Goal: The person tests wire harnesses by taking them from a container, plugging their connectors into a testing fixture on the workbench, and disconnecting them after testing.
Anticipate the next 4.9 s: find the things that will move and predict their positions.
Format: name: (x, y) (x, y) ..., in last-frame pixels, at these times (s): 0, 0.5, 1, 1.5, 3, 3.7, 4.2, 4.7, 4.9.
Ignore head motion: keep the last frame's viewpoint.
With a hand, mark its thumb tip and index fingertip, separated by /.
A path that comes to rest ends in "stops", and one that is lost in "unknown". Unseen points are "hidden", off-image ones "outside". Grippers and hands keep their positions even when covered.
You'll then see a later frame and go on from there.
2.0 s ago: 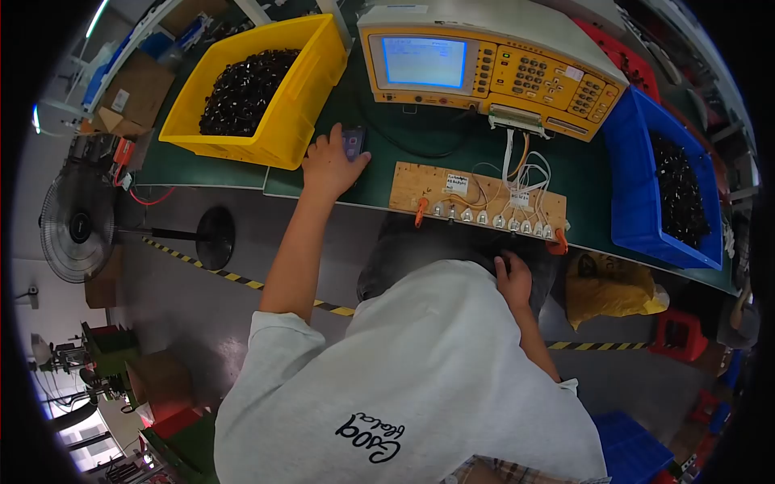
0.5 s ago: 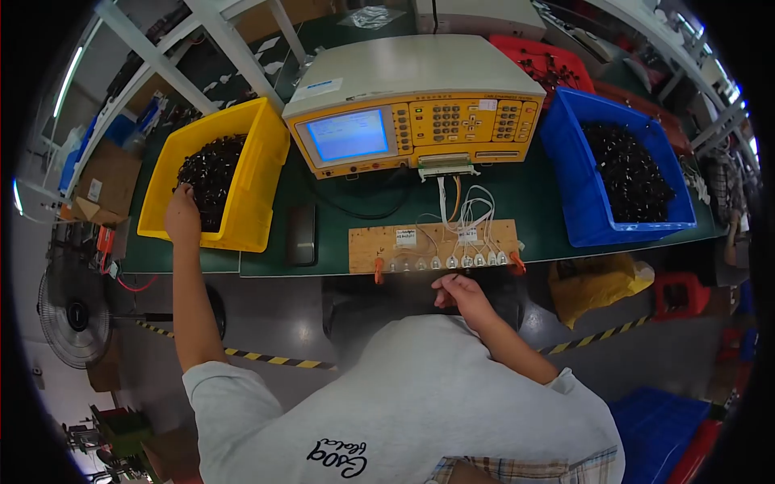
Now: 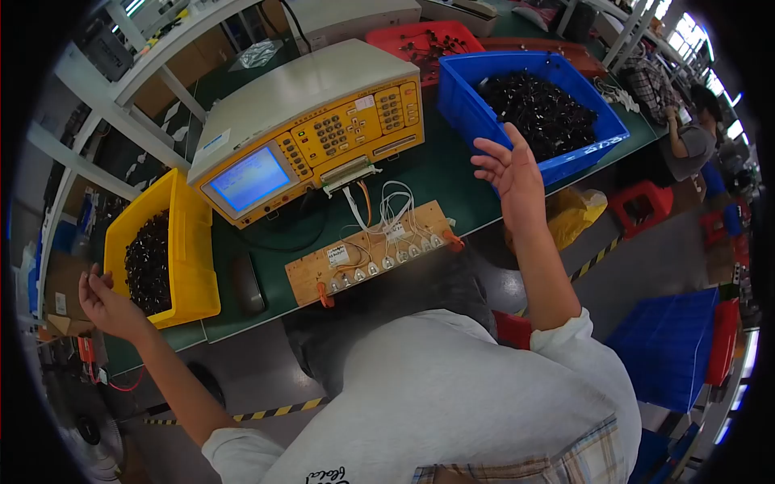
black wire harness: (97, 278) (376, 315) (382, 284) (384, 290) (378, 284) (378, 283) (378, 284) (387, 305) hidden
left hand: (91, 277)/(87, 269) (344, 310)/(349, 306) (347, 294)/(352, 291) unknown
right hand: (513, 151)/(495, 136) (389, 300)/(380, 298) (419, 280)/(408, 275) (414, 279)/(407, 279) (412, 263)/(405, 267) (402, 264)/(403, 277) (385, 296)/(386, 306) (405, 288)/(405, 298) (497, 169)/(478, 162)

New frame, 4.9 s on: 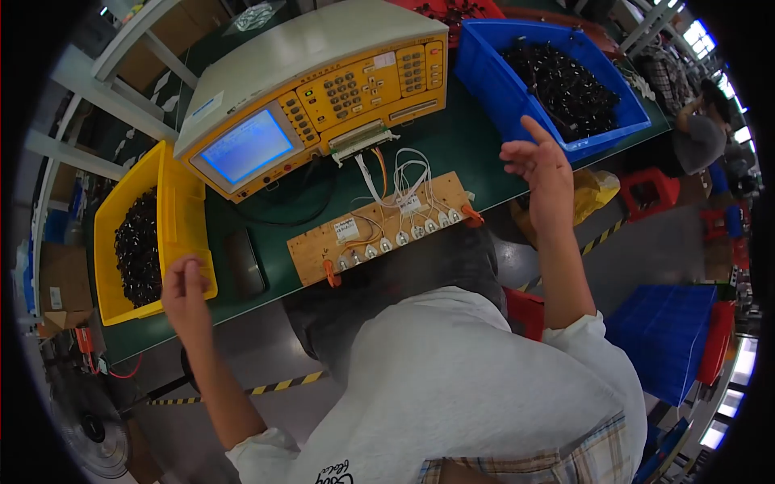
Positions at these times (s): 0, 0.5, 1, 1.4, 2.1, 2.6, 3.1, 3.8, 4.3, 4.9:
black wire harness: hidden hidden hidden (112, 265) (129, 235) (122, 246) (131, 245) stops
left hand: (191, 265)/(196, 259) (168, 254)/(167, 259) (137, 239)/(139, 247) (111, 260)/(110, 257) (133, 239)/(130, 232) (125, 243)/(123, 240) (132, 240)/(130, 237) (140, 239)/(138, 238) (134, 241)/(133, 238) (131, 240)/(130, 233)
right hand: (536, 147)/(512, 136) (447, 230)/(430, 230) (429, 241)/(415, 244) (417, 249)/(405, 251) (423, 252)/(413, 241) unknown

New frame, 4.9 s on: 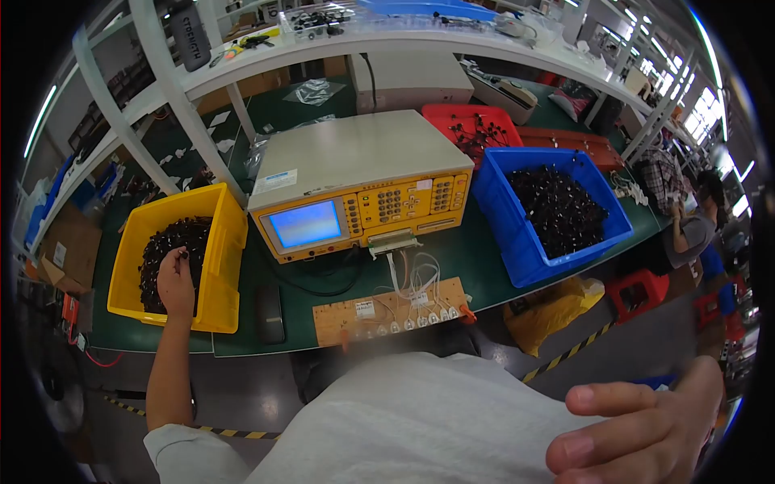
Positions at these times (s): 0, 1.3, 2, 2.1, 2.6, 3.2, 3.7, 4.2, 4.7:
black wire harness: (180, 258) (188, 260) (179, 257) (175, 258) (238, 305) (383, 336) (396, 349) stops
left hand: (182, 255)/(181, 250) (188, 258)/(190, 251) (180, 257)/(180, 249) (177, 256)/(177, 251) (237, 298)/(238, 293) (368, 337)/(375, 338) (380, 348)/(386, 352) (378, 342)/(387, 349) (377, 340)/(388, 349)
right hand: outside/(622, 480) outside/(619, 466) outside/(631, 482) outside/(651, 429) (408, 310)/(396, 294) (422, 330)/(409, 327) (422, 353)/(418, 348) (428, 353)/(422, 349) (421, 335)/(415, 335)

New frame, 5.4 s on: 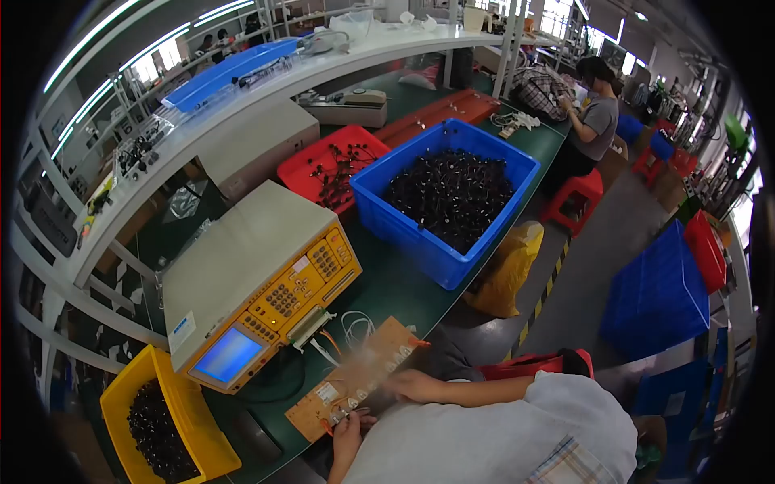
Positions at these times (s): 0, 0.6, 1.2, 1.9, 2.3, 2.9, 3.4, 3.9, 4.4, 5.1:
black wire harness: hidden hidden hidden hidden hidden (136, 424) (334, 414) (345, 424) (364, 408) (369, 405)
left hand: (352, 411)/(367, 412) (351, 409)/(368, 406) (345, 407)/(367, 407) (196, 430)/(193, 419) (181, 429)/(179, 433) (155, 426)/(154, 425) (330, 422)/(325, 418) (349, 423)/(345, 422) (366, 437)/(364, 434) (355, 427)/(351, 419)
right hand: (382, 385)/(391, 397) (368, 408)/(375, 418) (371, 414)/(378, 423) (398, 282)/(381, 288) (369, 383)/(361, 382) (364, 389)/(358, 388) (346, 412)/(345, 415) (354, 427)/(351, 422) (367, 387)/(365, 391) (389, 378)/(385, 385)

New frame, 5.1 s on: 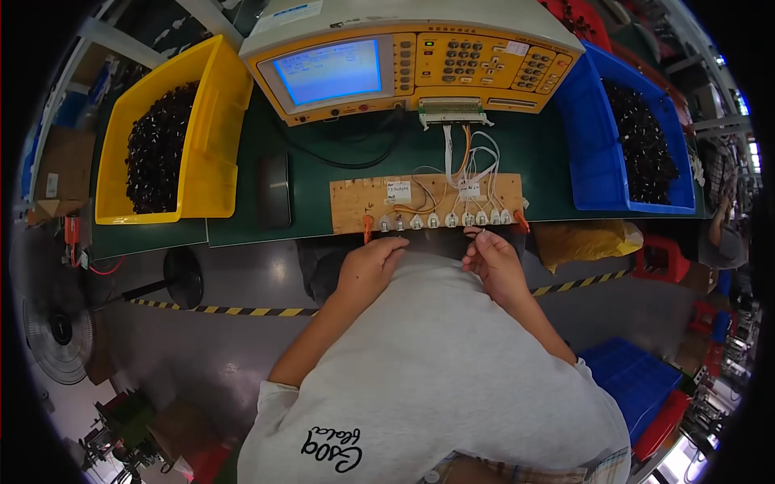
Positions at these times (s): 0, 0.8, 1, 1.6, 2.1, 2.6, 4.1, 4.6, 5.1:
black wire harness: (436, 241) (438, 237) (440, 236) (430, 241) (434, 241) (434, 240) (418, 251) (420, 249) (416, 258)
left hand: (401, 253)/(404, 242) (403, 243)/(406, 230) (404, 246)/(407, 234) (406, 245)/(407, 232) (401, 244)/(401, 233) (403, 244)/(404, 234) (184, 128)/(184, 115) (174, 130)/(169, 126) (178, 137)/(169, 129)
right hand: (481, 233)/(467, 234) (473, 236)/(462, 242) (477, 233)/(465, 239) (478, 231)/(465, 236) (469, 233)/(459, 243) (472, 230)/(460, 244) (434, 242)/(419, 261) (434, 239)/(417, 259) (433, 256)/(424, 270)

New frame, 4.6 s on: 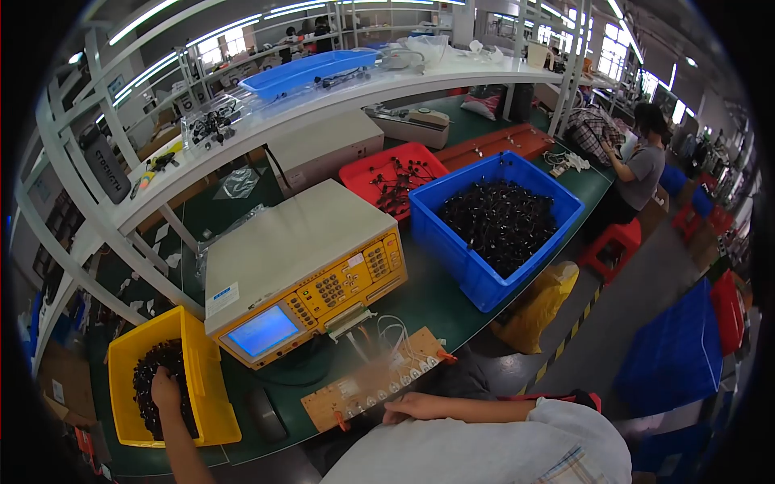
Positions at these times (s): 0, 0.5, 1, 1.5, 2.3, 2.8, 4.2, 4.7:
black wire harness: hidden hidden (154, 367) (123, 387) (379, 411) (389, 405) (388, 405) (378, 407)
left hand: (172, 378)/(167, 375) (176, 383)/(167, 377) (162, 371)/(158, 376) (106, 385)/(106, 385) (358, 413)/(366, 413) (362, 415)/(370, 414) stops
right hand: (385, 404)/(386, 423) (393, 415)/(396, 427) (441, 316)/(417, 321) (414, 354)/(400, 357) (393, 407)/(386, 408) (420, 393)/(409, 394) (406, 390)/(404, 398) (598, 278)/(553, 273)

